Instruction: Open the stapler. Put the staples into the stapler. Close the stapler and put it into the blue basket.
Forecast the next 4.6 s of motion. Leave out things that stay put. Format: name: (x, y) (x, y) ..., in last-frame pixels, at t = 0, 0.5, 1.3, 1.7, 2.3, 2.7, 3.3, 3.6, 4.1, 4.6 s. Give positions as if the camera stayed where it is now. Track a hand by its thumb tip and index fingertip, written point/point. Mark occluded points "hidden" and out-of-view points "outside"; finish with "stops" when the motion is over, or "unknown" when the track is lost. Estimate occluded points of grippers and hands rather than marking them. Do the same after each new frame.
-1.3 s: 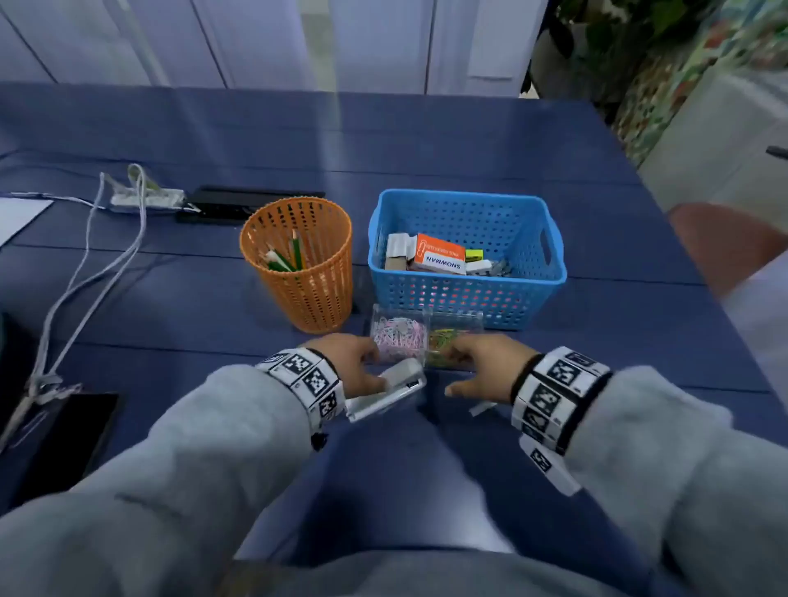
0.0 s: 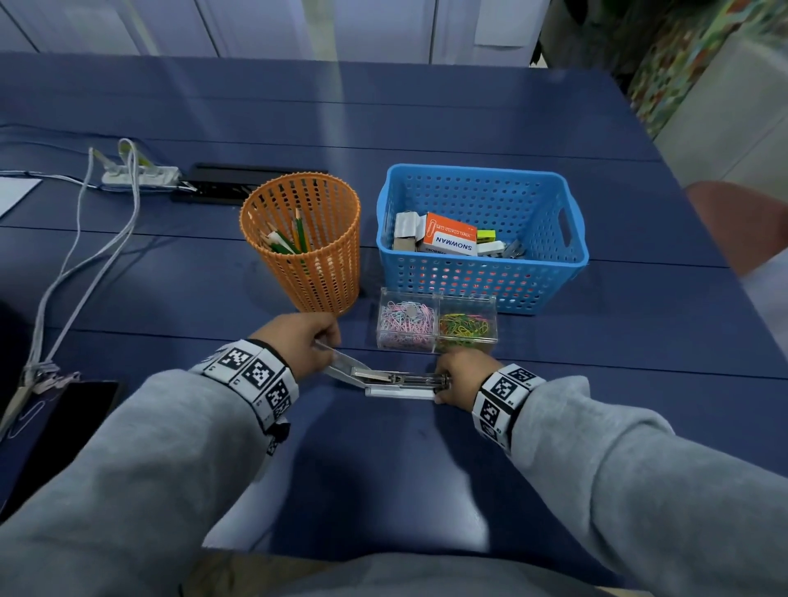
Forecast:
white and metal stapler: (389, 383) (399, 384) (415, 384) (416, 385) (415, 385) (410, 385) (411, 384) (405, 383) (424, 379) (459, 375)
strip of staples: hidden hidden (499, 395) (467, 366) (452, 365) hidden hidden hidden hidden hidden
left hand: (335, 355)/(334, 348) (367, 380)/(365, 364) (388, 394)/(403, 374) (390, 395)/(404, 374) (390, 394)/(405, 374) (390, 394)/(405, 374) (391, 393)/(406, 373) (365, 398)/(370, 366) (373, 367)/(378, 347) (453, 386)/(457, 358)
right hand: (433, 399)/(439, 380) (440, 397)/(441, 375) (501, 398)/(501, 392) (459, 375)/(456, 364) (448, 377)/(439, 371) (441, 378)/(424, 342) (434, 385)/(430, 375) (443, 384)/(440, 373) (463, 390)/(466, 380) (466, 393)/(472, 381)

